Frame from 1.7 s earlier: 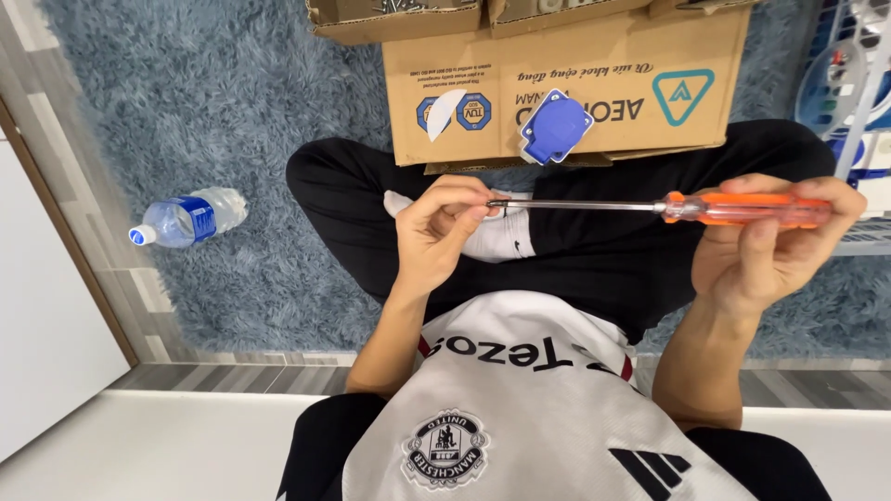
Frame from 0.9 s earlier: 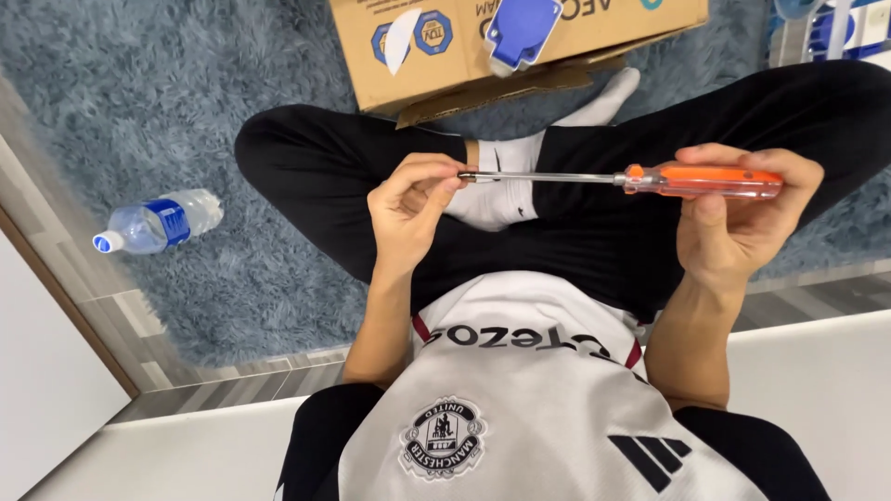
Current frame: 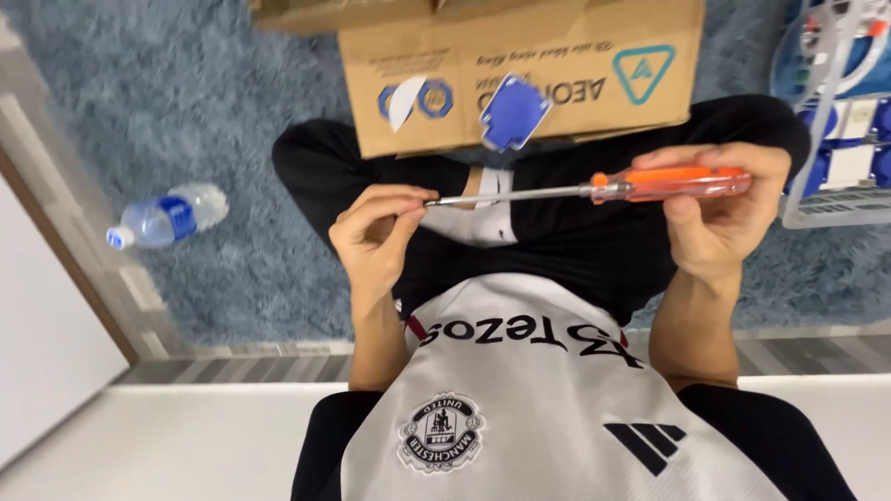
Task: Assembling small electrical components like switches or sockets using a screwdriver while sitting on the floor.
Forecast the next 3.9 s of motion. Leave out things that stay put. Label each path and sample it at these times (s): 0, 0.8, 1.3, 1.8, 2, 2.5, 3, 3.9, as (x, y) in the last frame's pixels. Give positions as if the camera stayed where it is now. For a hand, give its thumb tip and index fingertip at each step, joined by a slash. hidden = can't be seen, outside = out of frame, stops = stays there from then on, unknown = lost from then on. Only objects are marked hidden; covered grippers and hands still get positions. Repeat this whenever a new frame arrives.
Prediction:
orange-handled screwdriver: (607, 188) (711, 147) (727, 184) (683, 126) (657, 111) (602, 103) (607, 92) (612, 92)
blue and white socket box: (512, 113) (512, 113) (513, 126) (511, 103) stops
small metal screw: (430, 203) (482, 181) (510, 217) (538, 171) (533, 160) (534, 145) hidden hidden
left hand: (424, 206)/(422, 210) (479, 190)/(477, 180) (497, 170)/(537, 135) (526, 146)/(525, 94) (528, 139)/(523, 84) (525, 134)/(526, 79) stops
right hand: (677, 197)/(711, 165) (837, 150)/outside (821, 166)/outside (719, 110)/(846, 28) (680, 98)/(783, 14) (604, 114)/(611, 43) (526, 113)/(600, 9) (547, 96)/(597, 21)

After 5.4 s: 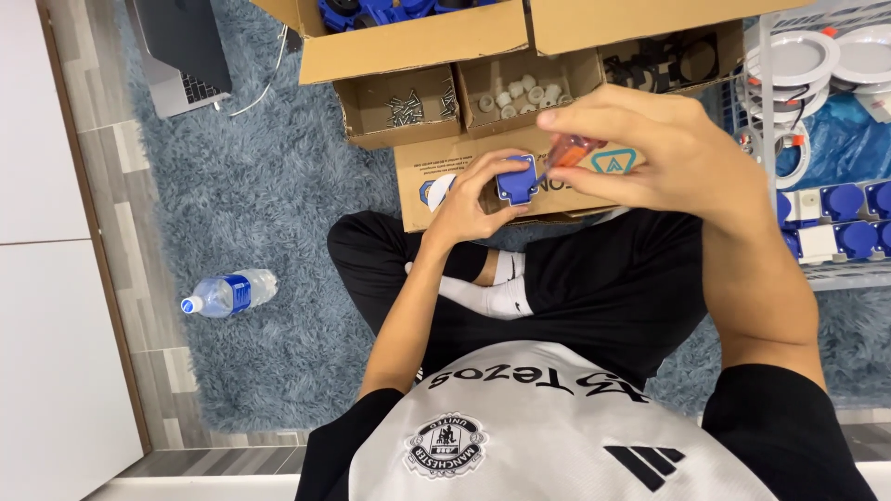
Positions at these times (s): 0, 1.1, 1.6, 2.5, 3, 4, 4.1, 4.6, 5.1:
orange-handled screwdriver: (565, 152) (565, 155) (566, 153) (564, 159) (561, 163) (659, 165) (644, 167) (552, 166) (549, 163)
blue and white socket box: (517, 181) (515, 182) (515, 181) (515, 182) (514, 182) (507, 199) (507, 203) (501, 201) (540, 208)
left hand: (529, 208)/(528, 165) (528, 207)/(526, 165) (529, 211)/(527, 165) (527, 212)/(527, 167) (526, 212)/(527, 166) (523, 224)/(516, 175) (524, 229)/(511, 178) (484, 207)/(486, 172) (537, 240)/(532, 198)
right hand: (553, 175)/(543, 125) (528, 172)/(537, 125) (567, 164)/(535, 98) (538, 173)/(531, 121) (540, 177)/(532, 120) (711, 160)/(736, 152) (688, 160)/(711, 151) (581, 175)/(587, 161) (557, 223)/(552, 162)

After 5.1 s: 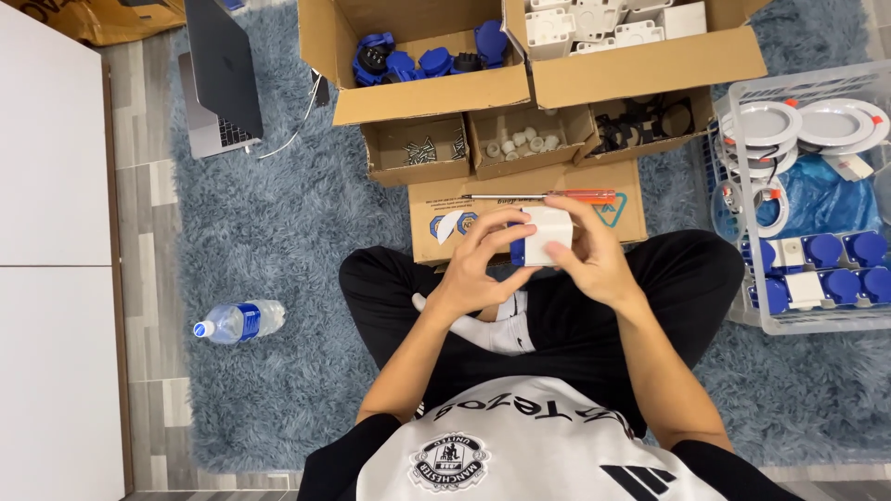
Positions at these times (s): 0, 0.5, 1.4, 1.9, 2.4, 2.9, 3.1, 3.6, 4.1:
left hand: (539, 265)/(534, 224) (527, 274)/(520, 215) (533, 269)/(522, 212) (525, 265)/(522, 210) (540, 287)/(525, 213) (540, 283)/(535, 223) (537, 282)/(521, 207) (537, 277)/(525, 216) (527, 271)/(515, 208)
right hand: (557, 250)/(551, 198) (530, 282)/(535, 222) (543, 283)/(549, 194) (540, 276)/(542, 227) (544, 266)/(550, 211) (551, 256)/(549, 208) (541, 277)/(548, 214) (538, 272)/(539, 215) (532, 274)/(535, 221)

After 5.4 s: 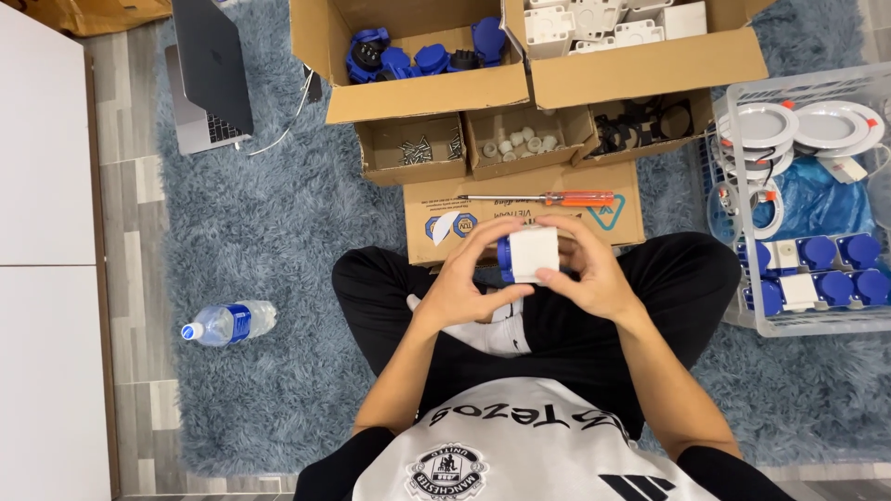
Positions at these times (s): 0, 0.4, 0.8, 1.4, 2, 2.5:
blue and white socket box: (529, 256) (521, 252) (537, 259) (845, 214) outside outside
left hand: (529, 289)/(518, 223) (520, 274)/(513, 222) (535, 290)/(529, 241) (513, 293)/(510, 263) (506, 294)/(508, 268) (511, 298)/(513, 273)
right hand: (537, 269)/(538, 218) (528, 284)/(534, 222) (541, 275)/(544, 226) (809, 227)/(878, 211) outside outside

